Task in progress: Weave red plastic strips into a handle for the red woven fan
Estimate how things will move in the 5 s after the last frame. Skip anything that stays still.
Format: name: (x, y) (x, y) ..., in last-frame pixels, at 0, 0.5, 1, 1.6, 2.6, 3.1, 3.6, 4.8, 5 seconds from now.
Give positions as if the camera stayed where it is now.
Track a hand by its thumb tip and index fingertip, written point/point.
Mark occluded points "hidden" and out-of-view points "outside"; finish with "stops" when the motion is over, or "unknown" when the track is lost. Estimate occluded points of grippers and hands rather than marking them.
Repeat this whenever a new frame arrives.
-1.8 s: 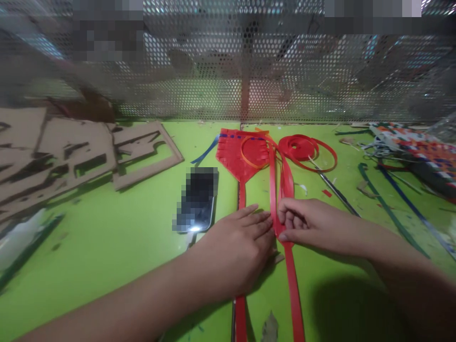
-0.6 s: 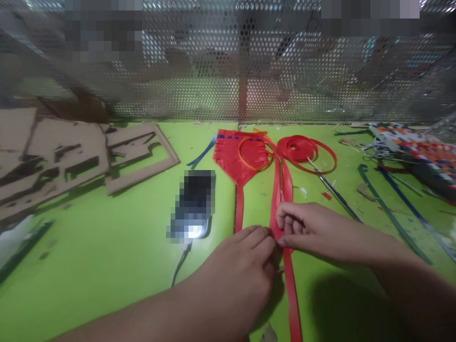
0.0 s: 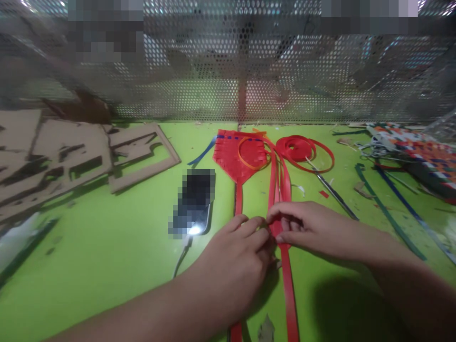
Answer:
left hand: (278, 261)/(274, 252) (273, 262)/(271, 250) (268, 263)/(266, 254) (266, 260)/(263, 250) (261, 229)/(272, 235) (264, 234)/(266, 228) (271, 241)/(268, 232) unknown
right hand: (278, 238)/(270, 231) (278, 236)/(271, 233) (278, 237)/(272, 234) (277, 236)/(267, 229) (277, 238)/(261, 213) (277, 240)/(275, 228) stops

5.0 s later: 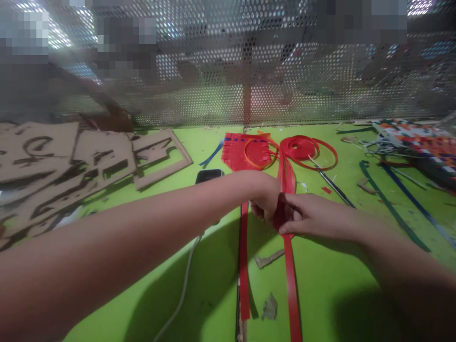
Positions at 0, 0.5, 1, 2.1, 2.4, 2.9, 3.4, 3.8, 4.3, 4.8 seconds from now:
left hand: (270, 230)/(267, 223) (271, 231)/(268, 226) (273, 233)/(268, 228) (269, 228)/(266, 223) (268, 225)/(264, 223) (266, 224)/(259, 221) (266, 224)/(262, 221) (264, 221)/(261, 221) (252, 219)/(265, 221) (276, 250)/(280, 228)
right hand: (280, 233)/(280, 221) (281, 232)/(281, 221) (280, 232)/(280, 221) (280, 232)/(279, 220) (280, 232)/(280, 220) (280, 233)/(277, 220) (279, 233)/(278, 220) (280, 232)/(278, 220) (280, 231)/(265, 200) (288, 232)/(268, 194)

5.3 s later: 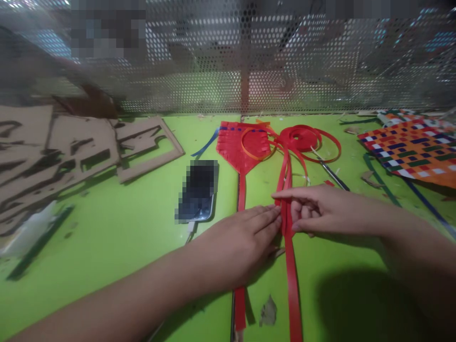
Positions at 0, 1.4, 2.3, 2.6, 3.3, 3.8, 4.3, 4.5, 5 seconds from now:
left hand: (281, 252)/(285, 223) (291, 272)/(283, 244) (307, 291)/(295, 244) (307, 292)/(296, 245) (305, 287)/(294, 246) (300, 282)/(292, 245) (293, 270)/(299, 241) (294, 269)/(298, 241) (289, 266)/(297, 240)
right hand: (295, 228)/(271, 201) (290, 230)/(270, 200) (296, 224)/(278, 189) (298, 224)/(300, 199) (303, 229)/(298, 222) (297, 230)/(298, 221) (297, 228)/(297, 220) (294, 228)/(304, 219) (289, 224)/(284, 188)

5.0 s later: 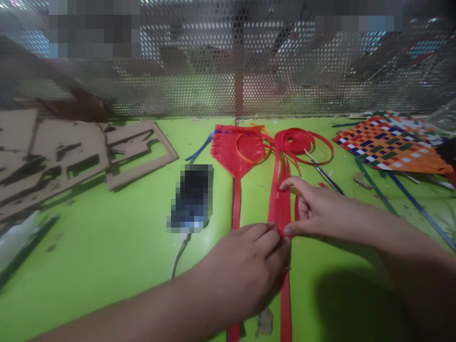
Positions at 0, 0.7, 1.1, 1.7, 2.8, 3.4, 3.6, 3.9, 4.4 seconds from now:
left hand: (285, 271)/(292, 244) (281, 244)/(281, 246) (273, 260)/(281, 236) (274, 266)/(286, 236) (281, 276)/(293, 240) (291, 296)/(294, 245) (289, 302)/(294, 244) (285, 311)/(293, 244) (284, 312)/(294, 245)
right hand: (285, 228)/(279, 191) (282, 230)/(274, 188) (281, 228)/(273, 190) (285, 228)/(283, 202) (295, 231)/(292, 231) (295, 230)/(301, 233) (299, 232)/(299, 234) (301, 235)/(298, 236) (301, 233)/(296, 230)

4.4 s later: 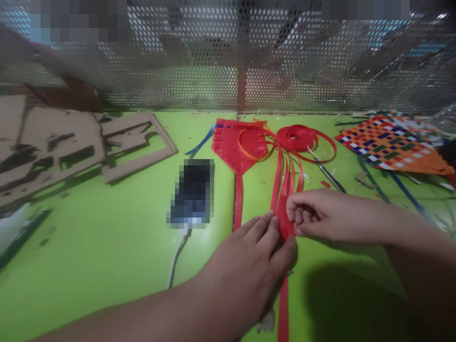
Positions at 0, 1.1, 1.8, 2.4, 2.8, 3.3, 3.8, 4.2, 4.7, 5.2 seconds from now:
left hand: (285, 308)/(295, 243) (284, 292)/(292, 242) (287, 291)/(292, 245) (286, 290)/(295, 244) (275, 243)/(283, 237) (283, 238)/(285, 244) (277, 231)/(279, 233) (275, 231)/(280, 234) stops
right hand: (303, 231)/(297, 227) (304, 231)/(297, 228) (304, 231)/(295, 228) (297, 231)/(292, 226) (296, 231)/(288, 219) (294, 233)/(289, 220) (282, 238)/(291, 222) (283, 235)/(286, 222) (279, 237)/(286, 219) (278, 232)/(280, 221)

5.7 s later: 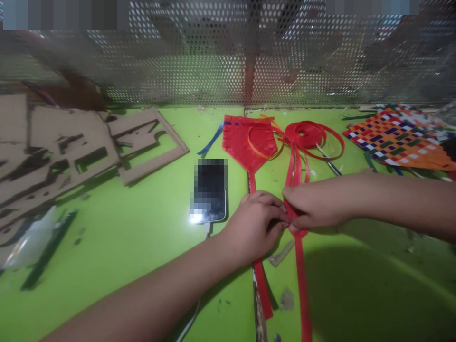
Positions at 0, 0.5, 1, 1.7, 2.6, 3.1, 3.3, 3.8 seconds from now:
left hand: (286, 225)/(294, 227) (285, 224)/(293, 227) (286, 224)/(292, 226) (283, 223)/(292, 225) (292, 232)/(296, 230) (294, 241)/(300, 237) (295, 244)/(299, 239) (292, 250)/(298, 235)
right hand: (292, 227)/(294, 215) (293, 232)/(296, 215) (291, 228)/(296, 212) (292, 227)/(305, 220) (301, 225)/(302, 219) (303, 231)/(306, 221) (303, 232)/(298, 218) (299, 230)/(281, 204)

